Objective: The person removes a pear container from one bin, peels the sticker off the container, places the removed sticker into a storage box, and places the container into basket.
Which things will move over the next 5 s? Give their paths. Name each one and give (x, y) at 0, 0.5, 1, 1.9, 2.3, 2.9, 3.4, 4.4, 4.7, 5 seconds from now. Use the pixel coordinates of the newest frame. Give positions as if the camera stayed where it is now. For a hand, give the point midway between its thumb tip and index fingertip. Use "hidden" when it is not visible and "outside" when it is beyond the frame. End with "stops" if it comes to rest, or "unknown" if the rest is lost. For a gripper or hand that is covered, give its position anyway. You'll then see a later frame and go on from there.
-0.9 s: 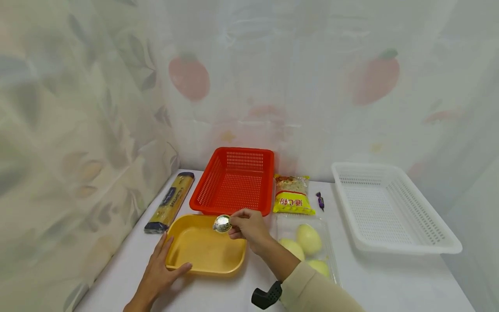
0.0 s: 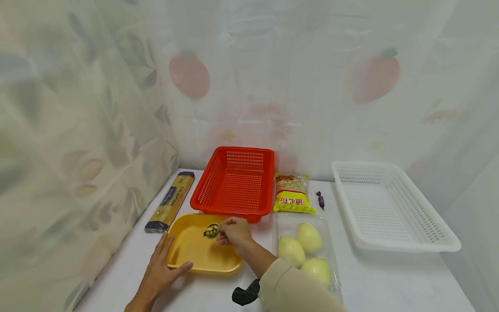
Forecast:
round black and gold sticker: (212, 231) (208, 236) (205, 240) (204, 242) stops
right hand: (212, 228) (208, 234) (205, 239) (204, 243) (204, 242) (205, 243) (206, 243) (206, 241) (206, 237) (206, 230)

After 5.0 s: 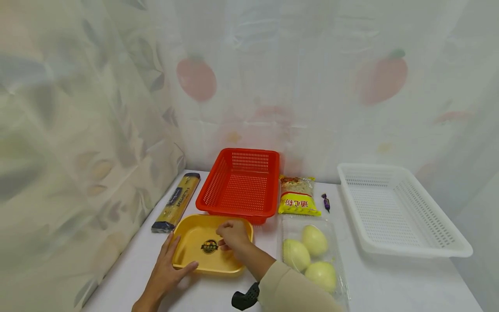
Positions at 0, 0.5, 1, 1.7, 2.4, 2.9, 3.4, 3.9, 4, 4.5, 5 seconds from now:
right hand: (210, 230) (213, 223) (227, 221) (262, 213) (298, 214) (316, 220) (334, 227) (338, 237) (338, 238) (332, 241) (325, 244)

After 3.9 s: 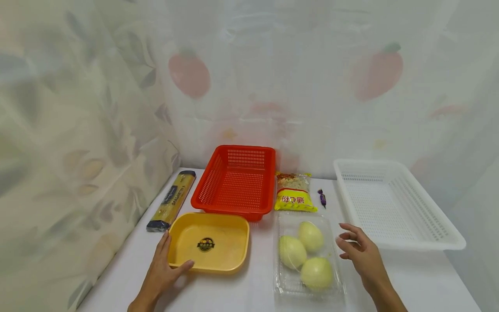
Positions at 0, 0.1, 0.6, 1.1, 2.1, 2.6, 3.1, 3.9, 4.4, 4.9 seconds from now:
right hand: (334, 233) (334, 234) (328, 237) (321, 240) stops

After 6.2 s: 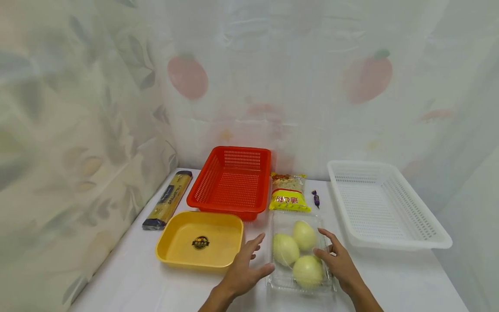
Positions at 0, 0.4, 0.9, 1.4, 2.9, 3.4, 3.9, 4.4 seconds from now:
clear plastic container of three pears: (300, 251) (300, 251) (300, 251) (300, 252) (304, 244) (297, 231) (285, 214) (272, 197)
left hand: (264, 250) (269, 248) (276, 244) (280, 244) (283, 232) (276, 218) (265, 200) (251, 183)
right hand: (311, 240) (311, 240) (311, 241) (311, 240) (317, 233) (308, 221) (297, 205) (283, 186)

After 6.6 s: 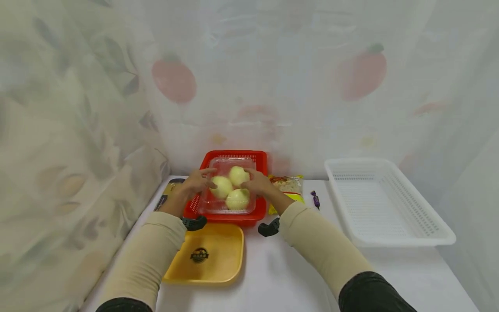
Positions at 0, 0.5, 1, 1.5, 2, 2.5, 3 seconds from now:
left hand: (211, 178) (209, 181) (210, 185) (211, 189) (211, 189) (208, 185) (209, 177)
right hand: (236, 178) (235, 181) (234, 184) (234, 188) (233, 186) (233, 183) (236, 177)

